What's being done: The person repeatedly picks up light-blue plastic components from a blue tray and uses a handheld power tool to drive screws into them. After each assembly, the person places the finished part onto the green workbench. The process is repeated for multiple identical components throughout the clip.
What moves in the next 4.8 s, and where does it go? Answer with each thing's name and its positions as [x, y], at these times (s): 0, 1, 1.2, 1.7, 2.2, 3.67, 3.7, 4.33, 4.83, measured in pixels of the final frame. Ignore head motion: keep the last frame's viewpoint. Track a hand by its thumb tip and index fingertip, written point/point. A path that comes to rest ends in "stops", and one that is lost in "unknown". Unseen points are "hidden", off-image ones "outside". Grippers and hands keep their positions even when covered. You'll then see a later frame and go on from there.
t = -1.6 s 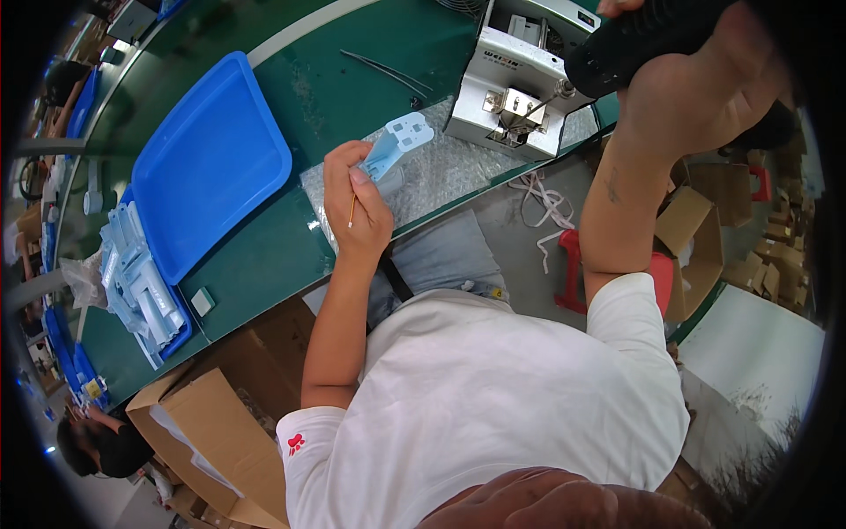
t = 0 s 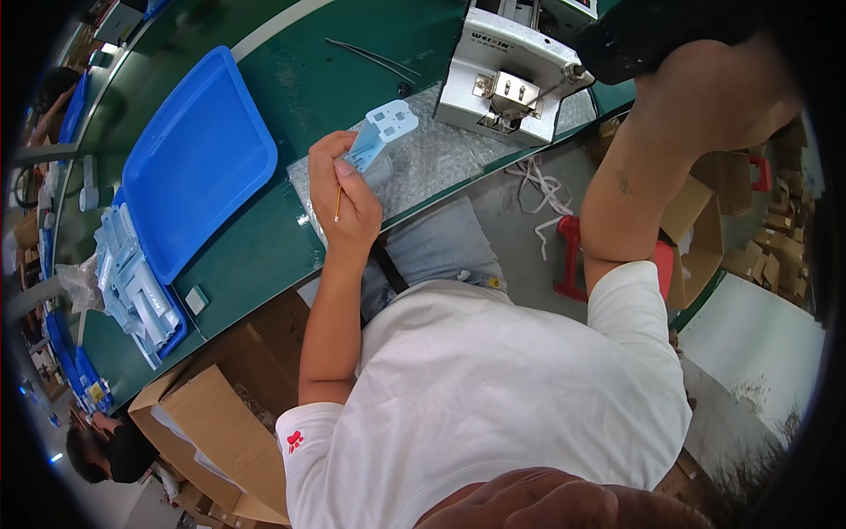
black electric screwdriver: hidden [617, 29] [635, 1] outside [672, 11] [670, 15] [671, 15] [686, 35] [621, 52]
thin wooden cotton swab: [338, 204] [340, 205] [340, 210] [345, 202] [342, 202] [351, 193] [352, 193] [336, 200] [334, 200]

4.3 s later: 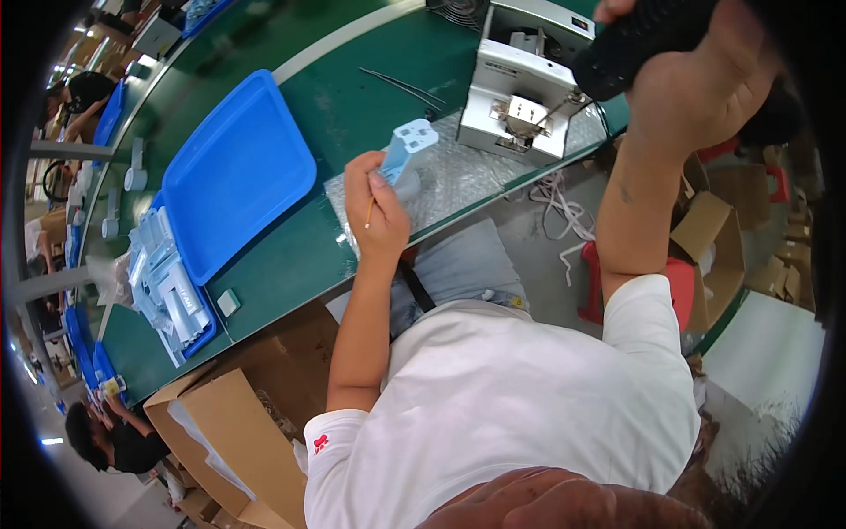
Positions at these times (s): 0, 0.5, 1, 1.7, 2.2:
light-blue plastic component: [404, 149] [401, 151] [392, 152] [388, 157] [379, 156]
black electric screwdriver: [641, 40] [591, 65] [667, 51] outside outside
thin wooden cotton swab: [370, 213] [368, 213] [361, 210] [356, 216] [349, 214]
left hand: [375, 176]/[383, 159] [375, 173]/[382, 159] [367, 173]/[376, 160] [360, 184]/[367, 173] [349, 181]/[361, 165]

